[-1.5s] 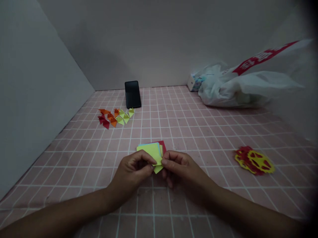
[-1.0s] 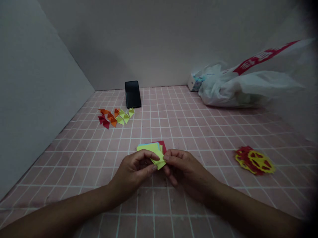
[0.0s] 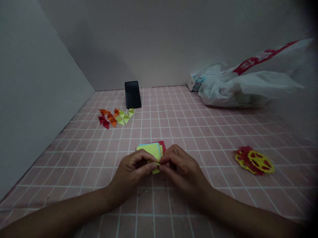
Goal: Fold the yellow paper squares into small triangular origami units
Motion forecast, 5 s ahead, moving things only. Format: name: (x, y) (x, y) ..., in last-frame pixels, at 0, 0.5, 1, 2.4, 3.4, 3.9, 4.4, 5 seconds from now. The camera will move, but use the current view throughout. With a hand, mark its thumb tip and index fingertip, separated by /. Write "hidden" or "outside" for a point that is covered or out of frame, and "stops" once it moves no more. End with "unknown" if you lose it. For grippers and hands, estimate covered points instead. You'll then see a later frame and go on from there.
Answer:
right hand: (162, 165)/(161, 168) (162, 164)/(161, 167) (166, 163)/(163, 169) (163, 162)/(167, 170) (159, 164)/(165, 166) (160, 165)/(163, 169) (163, 168)/(153, 168) (163, 165)/(157, 163)

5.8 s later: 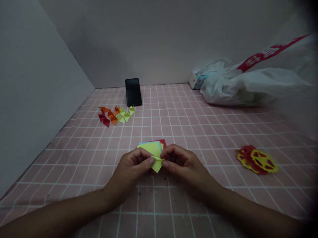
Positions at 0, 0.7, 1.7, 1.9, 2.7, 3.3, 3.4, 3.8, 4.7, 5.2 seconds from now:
small folded yellow paper: (157, 163) (159, 166) (158, 168) (158, 168) (158, 168) (158, 170) (158, 169) (158, 166) (160, 167) (160, 170)
left hand: (158, 158)/(155, 164) (159, 159)/(157, 164) (159, 159)/(156, 168) (159, 159)/(156, 168) (159, 160)/(157, 166) (157, 163)/(156, 168) (157, 163)/(156, 168) (158, 159)/(158, 166) (160, 164)/(159, 164) (158, 165)/(159, 167)

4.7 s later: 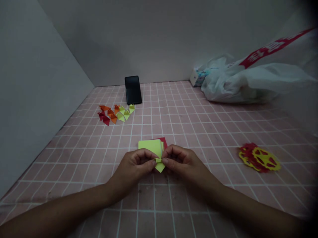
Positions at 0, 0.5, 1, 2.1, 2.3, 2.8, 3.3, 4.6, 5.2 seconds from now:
left hand: (160, 162)/(159, 162) (158, 164)/(159, 165) (159, 163)/(159, 166) (161, 162)/(159, 167) (160, 160)/(158, 166) (159, 157)/(158, 164) (159, 161)/(158, 165) (157, 155)/(156, 159) (160, 161)/(160, 163)
right hand: (161, 160)/(165, 162) (160, 161)/(165, 166) (160, 160)/(165, 164) (159, 161)/(164, 167) (160, 161)/(164, 166) (161, 159)/(166, 164) (161, 160)/(164, 165) (160, 164)/(160, 168) (160, 163)/(162, 165)

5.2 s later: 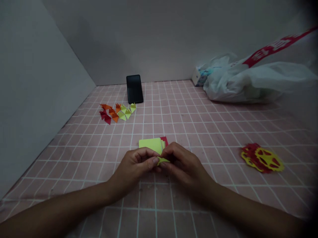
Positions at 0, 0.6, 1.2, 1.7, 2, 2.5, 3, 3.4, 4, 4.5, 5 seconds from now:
left hand: (161, 160)/(161, 161) (162, 162)/(161, 158) (161, 163)/(161, 158) (161, 162)/(159, 154) (161, 160)/(155, 155) (160, 158)/(156, 159) (159, 159)/(155, 160) (159, 159)/(154, 161) (161, 159)/(160, 155) (158, 154)/(157, 156) (158, 155)/(156, 158)
right hand: (161, 162)/(163, 164) (162, 159)/(164, 163) (162, 159)/(166, 164) (162, 158)/(167, 163) (163, 156)/(167, 160) (162, 156)/(166, 161) (162, 157)/(167, 161) (162, 156)/(166, 160) (160, 157)/(167, 162) (163, 153)/(167, 155) (161, 158)/(165, 158)

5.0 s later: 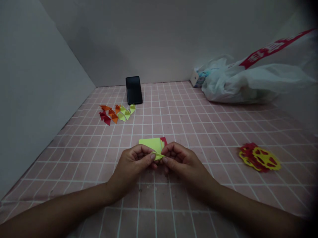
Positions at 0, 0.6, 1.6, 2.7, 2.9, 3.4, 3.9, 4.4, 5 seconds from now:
left hand: (157, 155)/(156, 158) (160, 158)/(156, 158) (161, 158)/(156, 159) (160, 157)/(155, 157) (161, 158)/(156, 159) (159, 157)/(161, 157) (160, 162)/(160, 157) (159, 158)/(153, 150) (160, 158)/(156, 156)

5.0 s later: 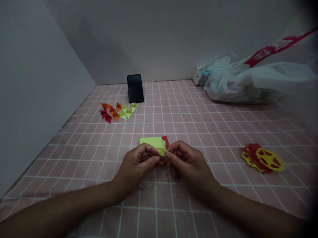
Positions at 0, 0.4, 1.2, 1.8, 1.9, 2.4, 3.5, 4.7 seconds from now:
small folded yellow paper: (161, 152) (161, 152) (160, 153) (160, 154) (160, 154) (161, 154) (160, 159) (161, 161)
right hand: (164, 153)/(169, 157) (164, 153)/(170, 157) (164, 155)/(167, 159) (164, 155)/(167, 160) (164, 155)/(167, 159) (163, 154)/(168, 157) (162, 155)/(167, 162) (163, 157)/(166, 167)

